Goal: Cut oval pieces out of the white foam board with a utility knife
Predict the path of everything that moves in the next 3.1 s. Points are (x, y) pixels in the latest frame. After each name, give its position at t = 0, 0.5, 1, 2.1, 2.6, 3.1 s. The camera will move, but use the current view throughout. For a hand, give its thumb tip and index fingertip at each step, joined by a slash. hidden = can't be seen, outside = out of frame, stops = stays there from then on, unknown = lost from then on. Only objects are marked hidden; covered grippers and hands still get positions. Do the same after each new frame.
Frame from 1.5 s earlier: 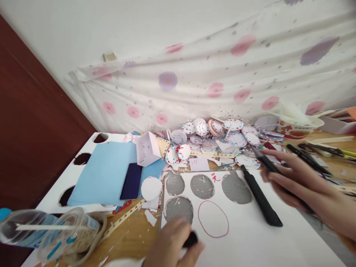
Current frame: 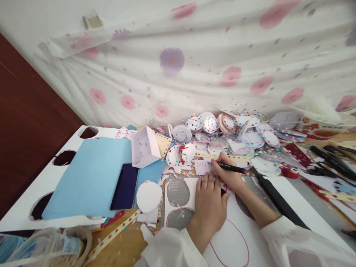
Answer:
black marker pen: (230, 168) (233, 168) (237, 167) hidden outside outside
black marker cap: (223, 192) (223, 192) (223, 192) outside outside outside
right hand: (212, 160)/(219, 166) (216, 161)/(223, 166) (219, 160)/(226, 165) outside unknown

